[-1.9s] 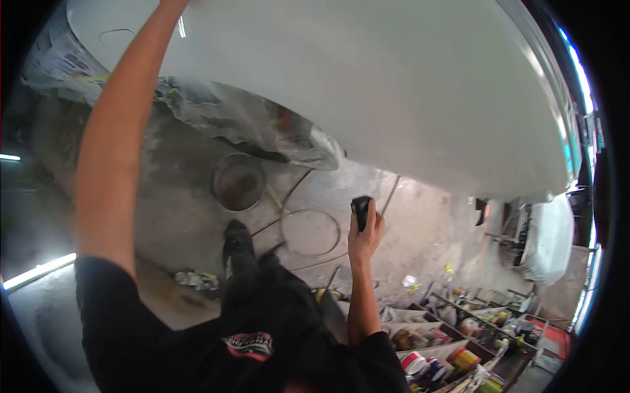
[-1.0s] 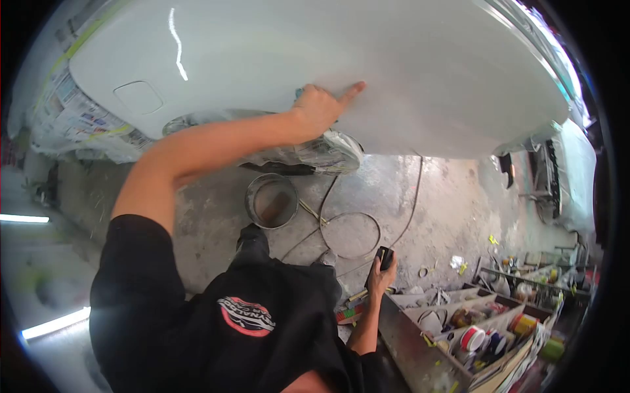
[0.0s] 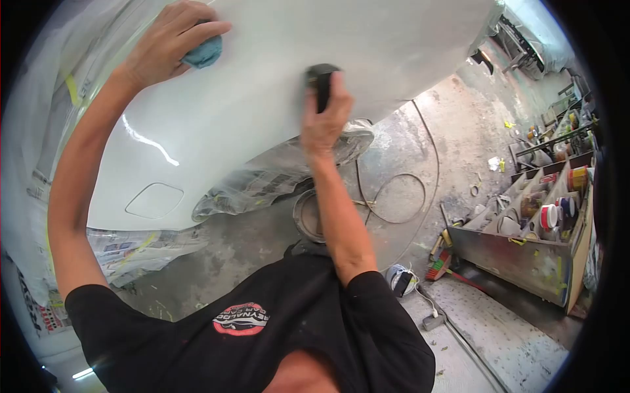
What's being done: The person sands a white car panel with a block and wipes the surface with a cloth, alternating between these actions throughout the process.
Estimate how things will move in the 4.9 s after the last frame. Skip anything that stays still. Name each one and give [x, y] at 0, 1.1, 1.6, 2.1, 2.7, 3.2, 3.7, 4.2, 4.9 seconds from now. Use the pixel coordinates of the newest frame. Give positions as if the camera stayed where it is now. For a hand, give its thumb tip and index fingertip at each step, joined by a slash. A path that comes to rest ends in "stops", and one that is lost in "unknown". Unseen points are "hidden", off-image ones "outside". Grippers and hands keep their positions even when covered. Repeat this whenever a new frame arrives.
black sanding block: [322, 86] [345, 75] [325, 81] [339, 128] [310, 122] [302, 80] [304, 70] [253, 30] outside
blue cloth: [202, 51] [210, 23] [209, 21] [210, 20] [210, 23] [214, 17] [216, 13] [186, 10] [104, 111]
left hand: [192, 45]/[225, 22] [221, 27]/[228, 8] [219, 26]/[229, 5] [219, 26]/[229, 4] [219, 20]/[226, 1] [222, 9]/outside [219, 9]/outside [192, 6]/outside [111, 99]/[104, 91]
right hand: [310, 93]/[339, 75] [332, 72]/[367, 66] [314, 79]/[346, 70] [330, 126]/[363, 80] [306, 134]/[317, 68] [287, 82]/[321, 68] [295, 70]/[330, 55] [243, 39]/[256, 8] outside

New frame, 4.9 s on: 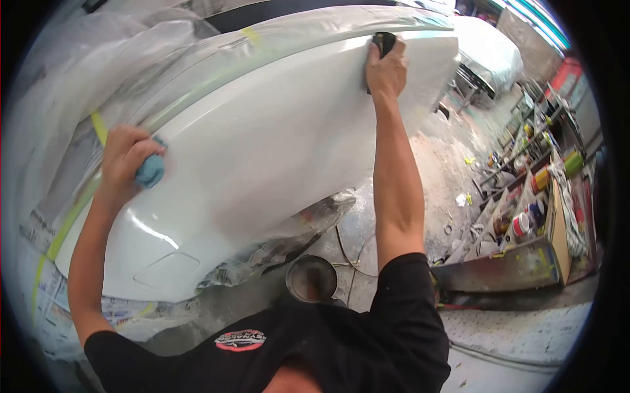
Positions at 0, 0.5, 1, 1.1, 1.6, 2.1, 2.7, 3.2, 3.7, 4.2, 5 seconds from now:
black sanding block: [382, 49] [370, 52] [357, 59] [311, 82] [310, 165] [370, 270] [396, 321] [395, 313] [313, 310] [285, 348] [264, 358]
blue cloth: [150, 168] [150, 167] [151, 167] [151, 166] [151, 167] outside outside outside [298, 328] [264, 358] [248, 360]
left hand: [156, 158]/[156, 146] [155, 156]/[154, 147] [157, 157]/[157, 146] [158, 156]/[159, 146] [174, 161]/[161, 144] outside outside outside [310, 319]/[302, 314] [276, 358]/[267, 348] [257, 359]/[252, 354]
right hand: [373, 44]/[395, 36] [361, 50]/[384, 37] [346, 59]/[373, 42] [335, 68]/[359, 48] [299, 171]/[316, 150] [391, 356]/[400, 359] [393, 315]/[405, 312] [391, 305]/[402, 301] [313, 298]/[314, 283] [285, 338]/[297, 327] [266, 353]/[267, 339]

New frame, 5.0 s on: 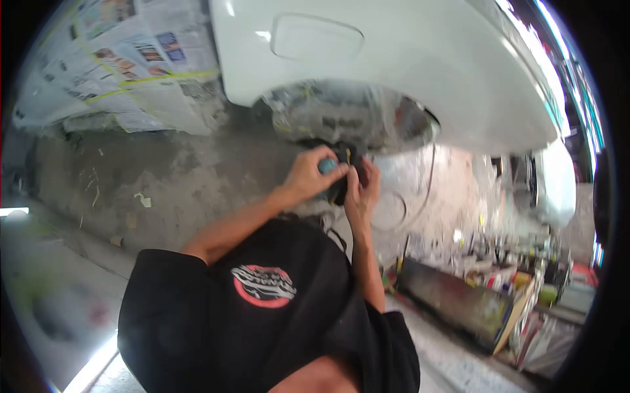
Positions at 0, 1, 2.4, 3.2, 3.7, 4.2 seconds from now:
black sanding block: [345, 174] [356, 178] [472, 70] [484, 22] [530, 73] [522, 62]
blue cloth: [327, 165] [335, 172] [497, 54] outside outside outside
left hand: [345, 168]/[334, 162] [351, 165]/[350, 152] [490, 50]/[501, 50] outside outside outside
right hand: [352, 170]/[362, 159] [376, 171]/[368, 162] [452, 50]/[469, 41] [468, 22]/[479, 2] [522, 75]/[529, 59] [516, 66]/[523, 49]

